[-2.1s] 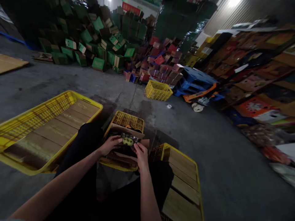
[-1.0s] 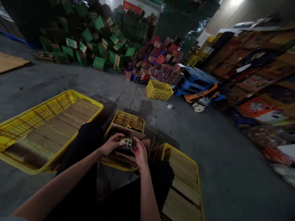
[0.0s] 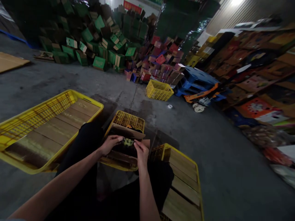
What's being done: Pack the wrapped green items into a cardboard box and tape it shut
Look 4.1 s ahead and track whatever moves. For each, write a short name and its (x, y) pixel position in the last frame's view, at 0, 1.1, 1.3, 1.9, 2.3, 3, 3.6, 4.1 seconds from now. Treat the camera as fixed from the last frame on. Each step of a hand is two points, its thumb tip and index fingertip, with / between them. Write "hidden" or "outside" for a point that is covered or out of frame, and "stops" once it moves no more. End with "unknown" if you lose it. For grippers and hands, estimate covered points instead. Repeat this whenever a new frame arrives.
left hand: (122, 138)/(124, 137) (123, 140)/(122, 139) (123, 140)/(121, 140) (122, 138)/(122, 137) (123, 141)/(124, 132) (123, 141)/(121, 129) (124, 144)/(125, 136) (124, 143)/(125, 139)

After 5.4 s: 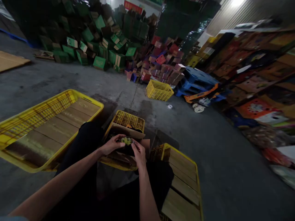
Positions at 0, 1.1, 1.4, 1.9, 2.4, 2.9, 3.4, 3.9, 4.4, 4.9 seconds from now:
plastic-wrapped green item: (126, 141) (127, 140) (128, 143) (129, 143) (132, 146) (133, 149) hidden hidden hidden hidden
left hand: (124, 144)/(126, 136) (123, 138)/(125, 140) (123, 137)/(124, 144) (123, 136)/(124, 143) (116, 137)/(118, 134) (113, 143)/(117, 139) (122, 139)/(123, 138) (122, 138)/(123, 137) (124, 144)/(126, 140) (125, 144)/(123, 143)
right hand: (132, 143)/(131, 138) (133, 143)/(132, 141) (132, 145)/(135, 135) (135, 142)/(133, 143) (137, 143)/(135, 144) (136, 148)/(136, 144) (133, 144)/(132, 140) (132, 144)/(132, 144) (136, 142)/(135, 143) (134, 142)/(135, 138)

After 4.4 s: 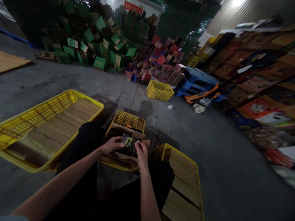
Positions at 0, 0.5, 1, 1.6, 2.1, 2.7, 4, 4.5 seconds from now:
left hand: (125, 144)/(126, 140) (125, 144)/(123, 144) (124, 141)/(122, 142) (124, 142)/(122, 142) (123, 143)/(122, 140) (121, 134)/(124, 143) (123, 144)/(125, 138) (124, 141)/(124, 137)

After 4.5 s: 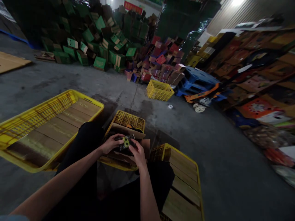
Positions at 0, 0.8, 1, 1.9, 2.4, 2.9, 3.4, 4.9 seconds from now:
left hand: (123, 141)/(124, 136) (124, 144)/(126, 137) (124, 144)/(125, 140) (123, 138)/(124, 139) (116, 138)/(117, 136) unknown
right hand: (129, 146)/(130, 139) (134, 143)/(131, 141) (134, 143)/(131, 141) (132, 143)/(132, 138) (133, 144)/(133, 139) (131, 145)/(131, 139) (132, 145)/(132, 139) (138, 139)/(138, 133)

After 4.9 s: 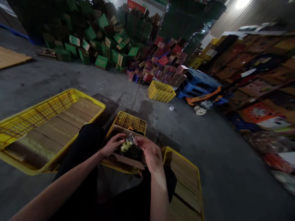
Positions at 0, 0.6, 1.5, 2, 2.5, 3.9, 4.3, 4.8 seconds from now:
left hand: (124, 140)/(126, 136) (127, 141)/(126, 142) (126, 141)/(126, 142) (125, 140)/(126, 137) (126, 143)/(127, 138) (127, 145)/(126, 131) (128, 146)/(128, 139) (126, 142)/(127, 139)
right hand: (141, 144)/(141, 138) (138, 144)/(137, 139) (139, 144)/(136, 142) (136, 146)/(134, 143) (136, 145)/(135, 143) (133, 148)/(134, 141) (136, 145)/(133, 145) (136, 146)/(133, 144)

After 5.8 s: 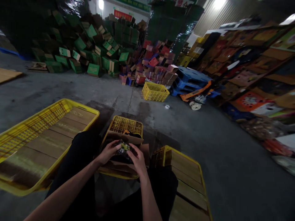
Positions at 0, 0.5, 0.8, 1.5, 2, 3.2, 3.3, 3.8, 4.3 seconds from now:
left hand: (120, 145)/(122, 141) (122, 150)/(123, 142) (121, 150)/(123, 142) (121, 147)/(122, 139) (122, 153)/(122, 136) (122, 147)/(124, 147) (121, 145)/(123, 146) stops
right hand: (129, 151)/(129, 143) (131, 149)/(131, 143) (130, 150)/(130, 143) (127, 152)/(129, 144) (129, 149)/(128, 145) (129, 149)/(126, 147) (128, 149)/(126, 148) (130, 148)/(128, 153) (131, 148)/(129, 151)

